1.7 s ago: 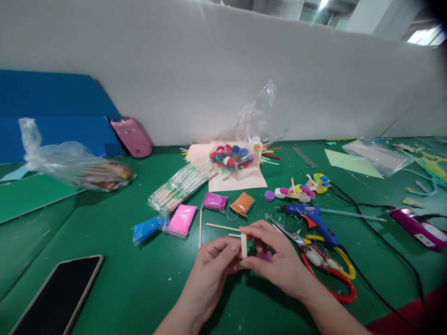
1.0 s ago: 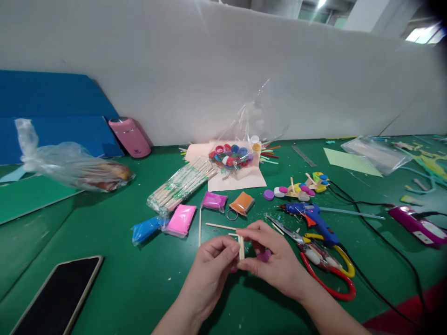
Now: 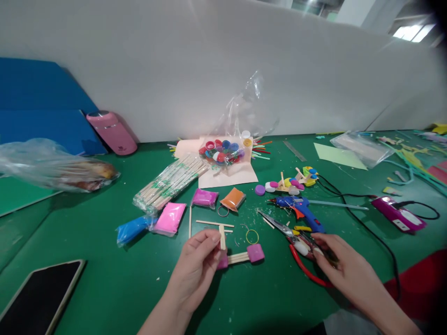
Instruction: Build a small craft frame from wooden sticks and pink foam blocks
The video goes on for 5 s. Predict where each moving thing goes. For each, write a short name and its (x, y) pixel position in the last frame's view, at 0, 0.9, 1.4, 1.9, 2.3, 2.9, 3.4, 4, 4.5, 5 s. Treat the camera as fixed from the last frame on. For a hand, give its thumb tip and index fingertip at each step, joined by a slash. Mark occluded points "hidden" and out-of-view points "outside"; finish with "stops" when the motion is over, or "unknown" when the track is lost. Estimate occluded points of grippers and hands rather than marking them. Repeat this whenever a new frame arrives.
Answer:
blue hot glue gun: (302, 207) (320, 207) (297, 226) (285, 235) (283, 233) (284, 232) (286, 234) (285, 234) (285, 241) (285, 245)
right hand: (317, 249)/(312, 237) (328, 220)/(322, 225) (300, 249)/(301, 257) (291, 262)/(287, 266) (290, 259)/(277, 243) (290, 259)/(280, 251) (290, 260)/(281, 254) (290, 260)/(281, 254) (290, 268)/(280, 263) (291, 272)/(281, 268)

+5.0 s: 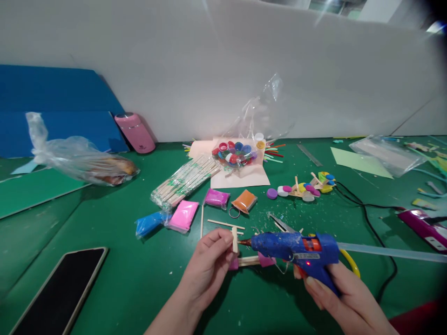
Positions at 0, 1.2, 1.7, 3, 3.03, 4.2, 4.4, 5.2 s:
blue hot glue gun: (305, 250) (308, 255) (308, 243) (322, 214) stops
short wooden stick: hidden hidden hidden (281, 228) (281, 228) (276, 219) (275, 218) (241, 245)
left hand: (235, 236)/(231, 247) (234, 237)/(231, 246) (238, 240)/(234, 250) (236, 236)/(232, 244) (236, 236)/(232, 244) (230, 231)/(228, 238) (230, 232)/(228, 240) (238, 240)/(234, 253)
right hand: (308, 280)/(296, 275) (309, 285)/(300, 280) (310, 272)/(301, 267) (328, 225)/(329, 217) (326, 225)/(325, 217) (284, 228)/(281, 235) (280, 220)/(277, 223) (243, 237)/(242, 239)

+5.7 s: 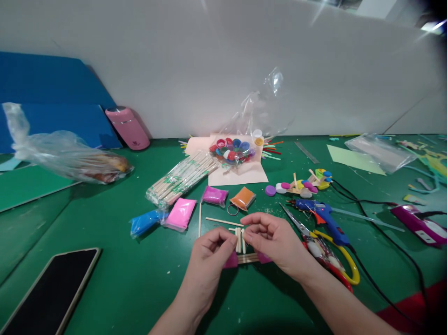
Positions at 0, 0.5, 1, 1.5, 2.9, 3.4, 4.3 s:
right hand: (243, 236)/(241, 226) (242, 234)/(242, 221) (242, 235)/(241, 220) (240, 241)/(242, 247) stops

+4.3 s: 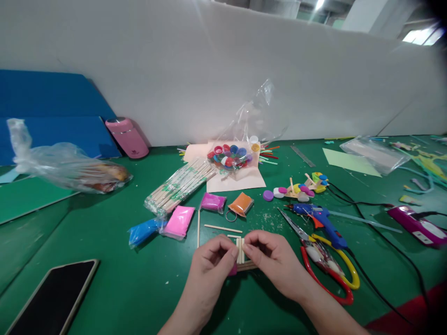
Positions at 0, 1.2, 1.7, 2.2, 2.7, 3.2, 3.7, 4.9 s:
right hand: (243, 247)/(244, 256) (249, 238)/(242, 242) (260, 245)/(254, 241) (246, 241)/(241, 239) (245, 244)/(245, 251) (244, 244)/(244, 252) (244, 247)/(246, 256) (244, 248)/(246, 258)

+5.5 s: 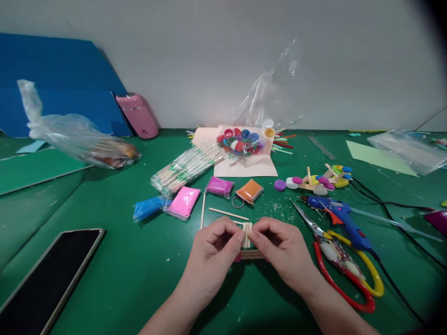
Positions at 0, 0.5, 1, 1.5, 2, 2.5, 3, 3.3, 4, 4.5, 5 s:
panel of short wooden sticks: (247, 234) (247, 234) (247, 234) (246, 233) (253, 231) (254, 237) (240, 228) (243, 231) (245, 232) (243, 233) (242, 235)
left hand: (245, 233)/(245, 246) (245, 232)/(245, 246) (247, 233)/(246, 244) (246, 232)/(246, 244) (242, 235)/(249, 232) (242, 244)/(256, 234) (241, 231)/(246, 232) (244, 234)/(248, 238) (245, 234)/(248, 235) (246, 233)/(245, 234) (251, 238)/(253, 246)
right hand: (249, 234)/(251, 244) (249, 233)/(250, 243) (251, 233)/(250, 239) (250, 233)/(249, 239) (255, 226)/(258, 238) (253, 227)/(259, 242) (258, 227)/(256, 230) (251, 234)/(247, 232) (251, 235)/(249, 241) (246, 246)/(248, 250) (246, 248)/(246, 253)

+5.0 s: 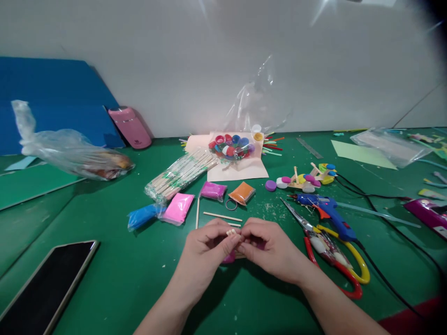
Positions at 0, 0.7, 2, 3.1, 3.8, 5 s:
panel of short wooden sticks: (233, 234) (233, 235) (238, 233) (241, 228) (237, 231) (237, 231)
left hand: (241, 236)/(243, 243) (241, 237)/(245, 243) (239, 237)/(245, 241) (243, 237)/(249, 250) (243, 238)/(246, 254) (243, 239)/(245, 259)
right hand: (237, 247)/(238, 251) (238, 246)/(240, 253) (243, 239)/(235, 241) (241, 219)/(241, 226) (236, 226)/(237, 237) (237, 226)/(238, 237)

